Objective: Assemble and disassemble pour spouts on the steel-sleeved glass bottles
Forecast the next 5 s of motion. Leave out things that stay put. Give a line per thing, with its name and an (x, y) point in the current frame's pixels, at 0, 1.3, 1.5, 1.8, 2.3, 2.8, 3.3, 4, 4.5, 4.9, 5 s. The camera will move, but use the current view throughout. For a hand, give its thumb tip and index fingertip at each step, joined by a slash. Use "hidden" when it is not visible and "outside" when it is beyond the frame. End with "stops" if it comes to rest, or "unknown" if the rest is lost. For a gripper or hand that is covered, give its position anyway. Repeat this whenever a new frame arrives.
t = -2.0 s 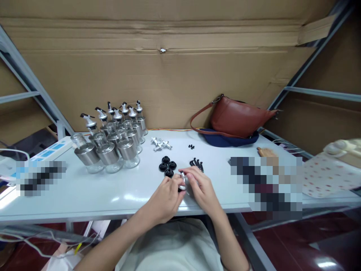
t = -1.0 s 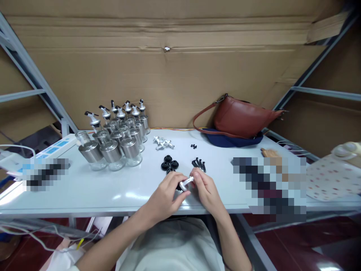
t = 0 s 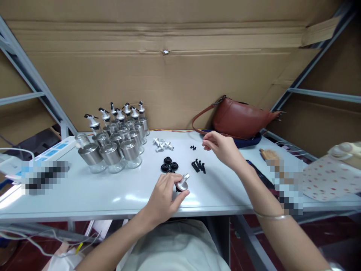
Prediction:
silver pour spout: (183, 182) (185, 184) (185, 184) (185, 184) (185, 184) (185, 184) (181, 181) (190, 184) (185, 187) (185, 190) (210, 181)
black ribbed stopper: (178, 187) (179, 190) (179, 190) (179, 189) (179, 189) (180, 189) (175, 185) (185, 182) (180, 187) (179, 188) (160, 170)
small black spout cap: (202, 145) (193, 147) (193, 147) (193, 149) (193, 150) stops
left hand: (186, 190)/(184, 182) (188, 191)/(187, 183) (189, 191)/(186, 183) (189, 192)/(186, 182) (189, 191)/(186, 183) (190, 191)/(187, 183) (183, 189)/(183, 179) (187, 187)/(185, 181) (179, 183)/(176, 189) (173, 175)/(168, 193) (159, 163)/(157, 181)
right hand: (204, 142)/(202, 143) (199, 148)/(190, 146) (197, 150)/(190, 148) (197, 152)/(192, 151) (194, 152)/(192, 150) (199, 152)/(194, 148) (179, 180)/(180, 183) (191, 177)/(194, 193) (187, 185)/(188, 197) (193, 191)/(187, 191) (211, 184)/(204, 179)

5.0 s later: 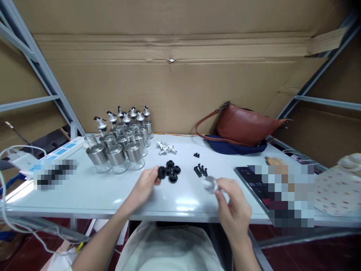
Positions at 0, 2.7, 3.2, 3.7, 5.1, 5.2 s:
steel-sleeved glass bottle: (107, 140) (107, 140) (103, 136) (167, 144) (187, 195) (157, 190)
silver pour spout: (102, 124) hidden (101, 117) (182, 105) (212, 152) (224, 154)
black ribbed stopper: (104, 130) hidden (102, 122) (178, 116) (209, 162) (217, 162)
black spout lever: (98, 118) (98, 118) (98, 108) (189, 89) hidden (232, 145)
right hand: (212, 189)/(205, 184) (98, 125)/(98, 118) (98, 111)/(93, 109) (179, 96)/(169, 87) (219, 158)/(201, 155) (229, 159)/(216, 152)

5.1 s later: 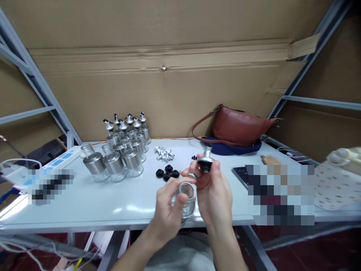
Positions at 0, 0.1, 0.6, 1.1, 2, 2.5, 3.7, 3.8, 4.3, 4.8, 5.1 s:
steel-sleeved glass bottle: (186, 200) (155, 198) (79, 183) (106, 147) stops
silver pour spout: (206, 157) (218, 158) (205, 177) (200, 178) (190, 186) (186, 189) (183, 192) stops
black ribbed stopper: (205, 166) (213, 165) (202, 184) (198, 185) hidden hidden (182, 200) stops
black spout lever: hidden (226, 148) (208, 168) (202, 170) (186, 173) (183, 179) (207, 171) (214, 175) (209, 180) (205, 179) hidden
left hand: (182, 190)/(192, 182) (139, 183)/(156, 172) (53, 159)/(66, 158) (110, 165)/(82, 150) (188, 196)/(191, 184) (188, 198)/(191, 189) (187, 198)/(186, 196) (186, 199)/(186, 195) (185, 197)/(186, 191) stops
right hand: (215, 161)/(198, 159) (223, 162)/(211, 156) (207, 181)/(200, 175) (199, 182)/(195, 176) (184, 187)/(183, 185) (189, 184)/(184, 179) (211, 175)/(208, 172) (215, 177)/(212, 174) (214, 181)/(211, 171) (206, 182)/(205, 178) (199, 183)/(198, 174)

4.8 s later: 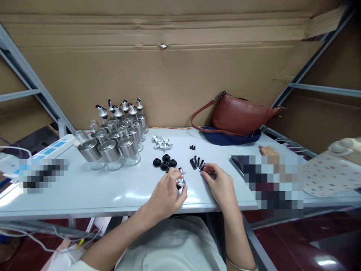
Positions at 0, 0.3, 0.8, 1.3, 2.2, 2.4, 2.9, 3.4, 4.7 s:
small black spout cap: (180, 169) (181, 170) (181, 169) (182, 170) hidden hidden (185, 175) (197, 131) (199, 149)
right hand: (203, 171)/(202, 168) (197, 172)/(195, 163) (195, 173)/(191, 169) (197, 172)/(193, 167) (184, 174)/(180, 177) (184, 174)/(182, 181) (188, 173)/(184, 175) (198, 131)/(199, 137) (201, 148)/(198, 149)

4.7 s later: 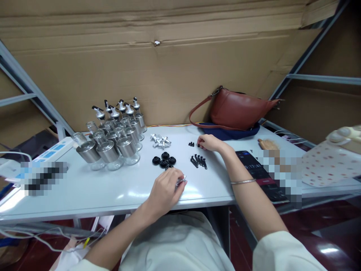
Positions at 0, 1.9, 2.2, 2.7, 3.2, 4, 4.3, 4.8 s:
silver pour spout: (180, 181) (178, 175) (177, 171) (178, 168) (176, 165) (185, 173) (185, 175) (184, 181)
black ribbed stopper: hidden hidden (173, 177) (173, 173) (170, 169) (178, 174) (177, 175) (179, 181)
left hand: (183, 180)/(184, 180) (179, 176)/(182, 179) (179, 176)/(183, 169) (177, 177)/(174, 166) (173, 172)/(169, 165) (179, 177)/(181, 171) (178, 178)/(182, 173) (175, 181)/(179, 181)

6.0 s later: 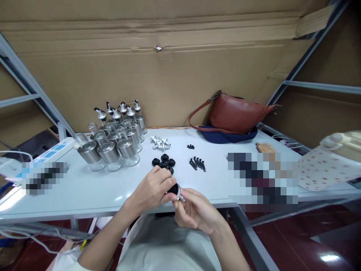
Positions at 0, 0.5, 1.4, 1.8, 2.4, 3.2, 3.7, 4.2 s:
silver pour spout: (179, 194) (174, 183) (172, 172) (171, 163) (180, 172) (179, 171) (190, 149) (191, 144)
black ribbed stopper: (174, 189) (171, 181) (169, 172) (173, 168) (186, 173) (185, 171) (195, 148) hidden
left hand: (177, 199)/(175, 188) (170, 174)/(167, 183) (167, 165)/(166, 177) (173, 174)/(170, 171) (173, 174)/(179, 174) (172, 170)/(173, 170) (170, 169)/(169, 173) (172, 180)/(173, 168)
right hand: (179, 185)/(177, 202) (174, 181)/(175, 195) (175, 172)/(170, 174) (174, 175)/(177, 167) (189, 164)/(183, 177) (185, 168)/(184, 176) (189, 167)/(187, 169) (191, 149)/(188, 143)

